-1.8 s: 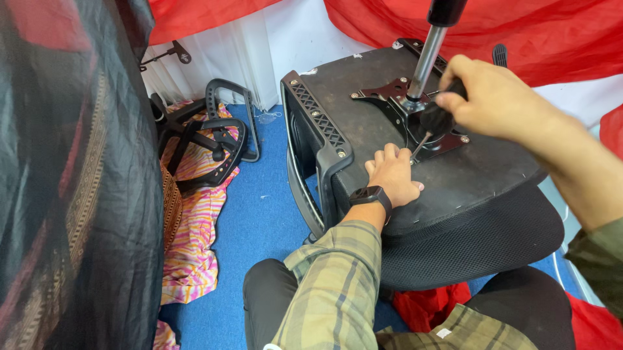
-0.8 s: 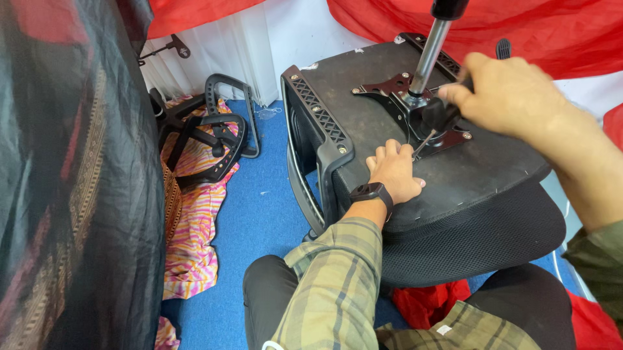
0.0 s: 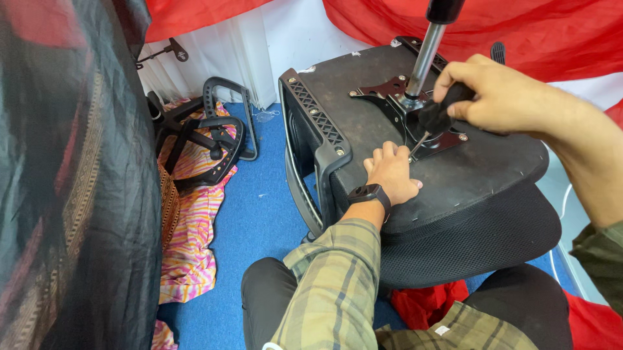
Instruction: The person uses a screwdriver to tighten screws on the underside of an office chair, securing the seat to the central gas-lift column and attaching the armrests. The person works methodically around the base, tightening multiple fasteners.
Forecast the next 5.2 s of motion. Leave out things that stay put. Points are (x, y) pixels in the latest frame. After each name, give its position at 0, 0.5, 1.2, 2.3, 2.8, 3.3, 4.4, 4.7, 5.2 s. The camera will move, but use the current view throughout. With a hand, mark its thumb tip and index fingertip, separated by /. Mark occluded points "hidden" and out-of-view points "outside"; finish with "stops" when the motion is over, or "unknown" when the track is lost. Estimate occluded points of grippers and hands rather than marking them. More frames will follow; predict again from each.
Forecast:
large black-handled screwdriver: (438, 119) (443, 123) (447, 121) (510, 175) (497, 160) (495, 172) (475, 185) (465, 187) (445, 184)
black office chair seat with gas-lift column and armrests: (408, 134) (408, 134) (408, 134) (410, 133) (410, 133) (416, 129) (431, 138) (438, 139) (451, 132)
left hand: (418, 186)/(406, 156) (418, 187)/(407, 157) (421, 187)/(408, 157) (442, 231)/(409, 154) (425, 234)/(409, 156) (391, 221)/(392, 147) (346, 146)/(345, 137) (381, 154)/(369, 139) (410, 161)/(391, 126)
right hand: (440, 108)/(450, 84) (441, 100)/(477, 75) (446, 101)/(468, 84) (477, 156)/(477, 132) (467, 155)/(461, 136) (456, 159)/(465, 145) (430, 171)/(450, 178) (423, 171)/(442, 179) (419, 154)/(425, 168)

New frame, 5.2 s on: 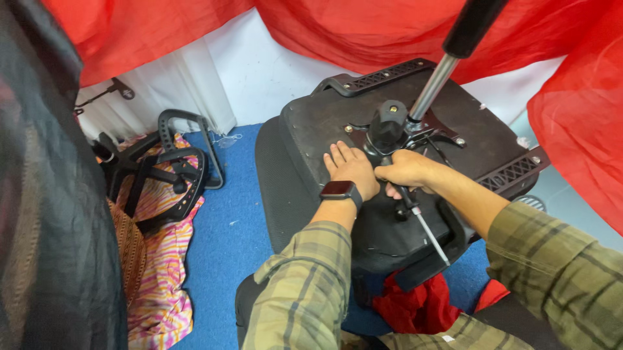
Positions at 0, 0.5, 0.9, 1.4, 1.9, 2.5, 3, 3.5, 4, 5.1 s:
large black-handled screwdriver: (407, 197) (393, 192) (450, 141) (465, 161) (466, 164) (469, 166) (468, 170) (472, 172) (463, 173) (457, 174)
black office chair seat with gas-lift column and armrests: (401, 151) (395, 160) (389, 159) (395, 154) stops
left hand: (372, 180)/(348, 149) (355, 179)/(339, 145) (367, 176)/(361, 157) (427, 205)/(427, 195) (425, 198)/(424, 189) (425, 200)/(424, 188) (437, 240)/(427, 200) (434, 246)/(426, 198) (434, 243)/(426, 197) (425, 237)/(418, 197)
right hand: (378, 173)/(386, 185) (374, 160)/(377, 166) (437, 117)/(445, 103) (464, 135)/(473, 124) (465, 142)/(476, 130) (470, 151)/(491, 132) (469, 160)/(483, 141) (475, 172)/(473, 163) (462, 166)/(480, 148) (459, 172)/(469, 153)

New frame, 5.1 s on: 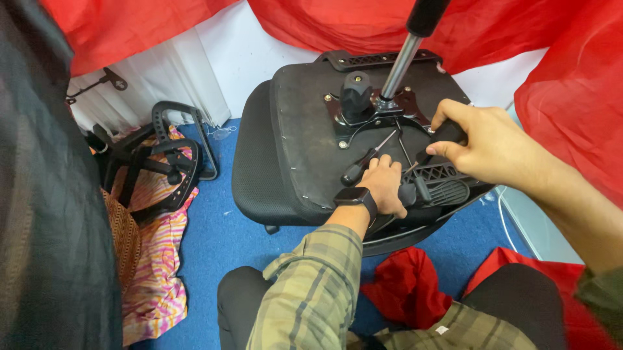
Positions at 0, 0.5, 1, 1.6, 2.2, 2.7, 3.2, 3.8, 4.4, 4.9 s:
large black-handled screwdriver: (429, 152) (434, 147) (432, 146) (430, 149) (427, 154) (428, 149) (420, 142) stops
right hand: (431, 149)/(441, 130) (440, 150)/(443, 132) (439, 138)/(447, 124) (434, 138)/(453, 118) (437, 153)/(437, 132) (453, 82)/(443, 122) (414, 96)/(421, 114) (411, 126)/(428, 110) (419, 127)/(433, 105) (419, 128)/(425, 121)

